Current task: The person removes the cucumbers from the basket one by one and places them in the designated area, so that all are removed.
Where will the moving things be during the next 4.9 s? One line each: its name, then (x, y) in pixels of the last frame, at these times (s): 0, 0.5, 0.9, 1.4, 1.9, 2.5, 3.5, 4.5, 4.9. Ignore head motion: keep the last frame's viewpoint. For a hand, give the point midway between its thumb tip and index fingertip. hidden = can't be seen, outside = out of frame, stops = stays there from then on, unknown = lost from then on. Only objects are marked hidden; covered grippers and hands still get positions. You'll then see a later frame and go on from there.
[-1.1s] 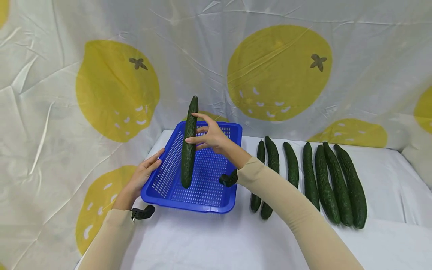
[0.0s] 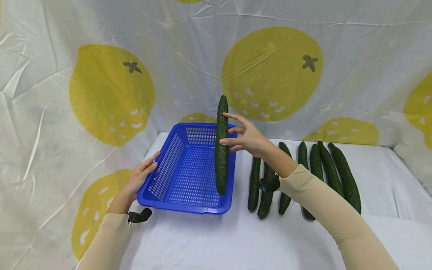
long dark green cucumber: (221, 146) (239, 151) (250, 157) (267, 161) (283, 164) (304, 168) (336, 175) (361, 184) (367, 185)
right hand: (219, 127) (237, 132) (247, 136) (263, 141) (281, 145) (303, 149) (334, 158) (357, 165) (363, 166)

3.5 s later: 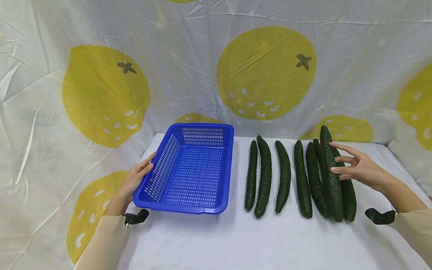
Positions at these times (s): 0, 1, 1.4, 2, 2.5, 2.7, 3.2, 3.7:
long dark green cucumber: (331, 173) (355, 181) (362, 183) (361, 185) stops
right hand: (329, 156) (351, 163) (358, 164) (357, 167) (354, 167) (353, 167) (355, 170) (356, 170)

